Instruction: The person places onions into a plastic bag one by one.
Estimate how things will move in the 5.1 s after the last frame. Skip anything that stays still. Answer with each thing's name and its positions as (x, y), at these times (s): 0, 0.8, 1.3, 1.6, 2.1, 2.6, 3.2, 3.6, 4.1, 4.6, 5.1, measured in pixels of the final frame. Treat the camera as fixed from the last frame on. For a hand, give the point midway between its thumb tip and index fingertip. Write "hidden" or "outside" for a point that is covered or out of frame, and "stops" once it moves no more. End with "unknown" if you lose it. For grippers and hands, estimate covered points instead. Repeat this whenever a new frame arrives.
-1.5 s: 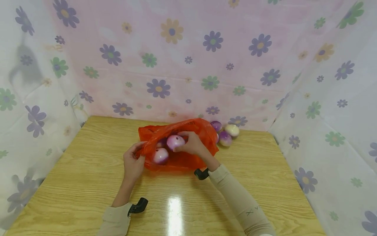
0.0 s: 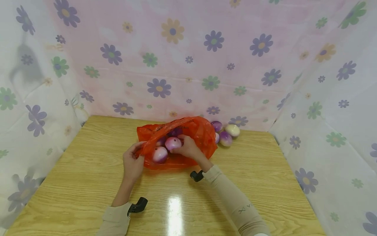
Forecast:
purple and cream onion: (226, 139) (226, 139) (226, 139) (226, 139) (226, 139) (225, 137) (225, 137) (225, 138) (224, 137) (229, 129) (218, 132)
right hand: (176, 144) (189, 136) (220, 132) (229, 135) (233, 139) (231, 136) (230, 137) (229, 138) (230, 137) (235, 130) (224, 133)

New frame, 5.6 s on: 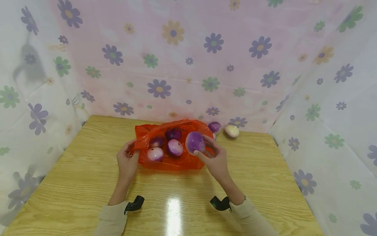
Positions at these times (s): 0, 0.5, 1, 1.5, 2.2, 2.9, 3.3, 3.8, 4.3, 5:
purple and cream onion: (196, 143) (174, 147) (168, 143) (167, 139) (167, 135) stops
right hand: (202, 145) (180, 148) (174, 142) (172, 137) (173, 132) (175, 133) (182, 134) (204, 134) (221, 134) (232, 136)

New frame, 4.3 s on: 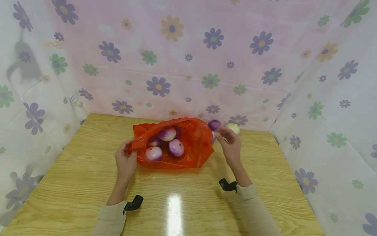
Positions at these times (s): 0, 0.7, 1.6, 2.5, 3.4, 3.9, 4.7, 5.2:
cream-topped onion: (233, 128) (233, 128) (235, 129) (234, 130) (224, 124) (199, 123) (180, 136) (182, 134)
right hand: (221, 132) (233, 135) (246, 129) (241, 129) (231, 123) (207, 123) (187, 134) (190, 133)

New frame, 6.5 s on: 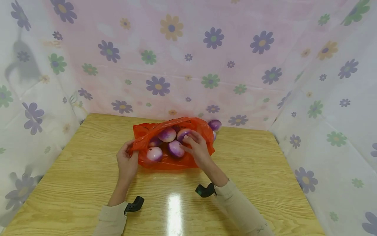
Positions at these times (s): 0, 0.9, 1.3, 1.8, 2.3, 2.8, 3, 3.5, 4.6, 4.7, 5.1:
white and lilac onion: (214, 136) (214, 136) (214, 136) (214, 136) (215, 137) (217, 139) (218, 140) (224, 138) (213, 139) (211, 140) (197, 147)
right hand: (190, 134) (221, 114) (217, 135) (217, 137) (221, 136) (223, 139) (223, 140) (232, 139) (222, 140) (220, 141) (207, 146)

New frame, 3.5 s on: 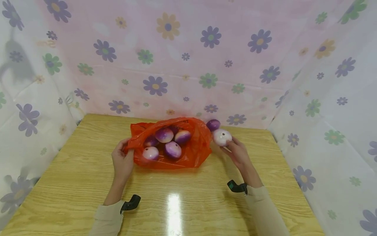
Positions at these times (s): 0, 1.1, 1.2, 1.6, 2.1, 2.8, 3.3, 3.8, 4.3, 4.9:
white and lilac onion: (222, 138) (211, 139) (209, 140) (195, 147) (176, 153) (163, 149) (156, 144) (154, 141) (151, 140) (149, 140)
right hand: (231, 139) (220, 140) (218, 140) (205, 146) (186, 151) (173, 147) (165, 141) (161, 139) (159, 138) (163, 138)

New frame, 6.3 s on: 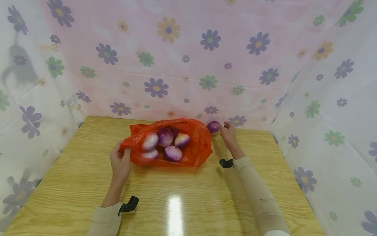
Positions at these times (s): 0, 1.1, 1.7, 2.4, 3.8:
dark purple onion: (214, 127) (215, 127) (216, 128) (208, 124) (172, 132)
right hand: (225, 124) (222, 128) (223, 129) (217, 128) (181, 129)

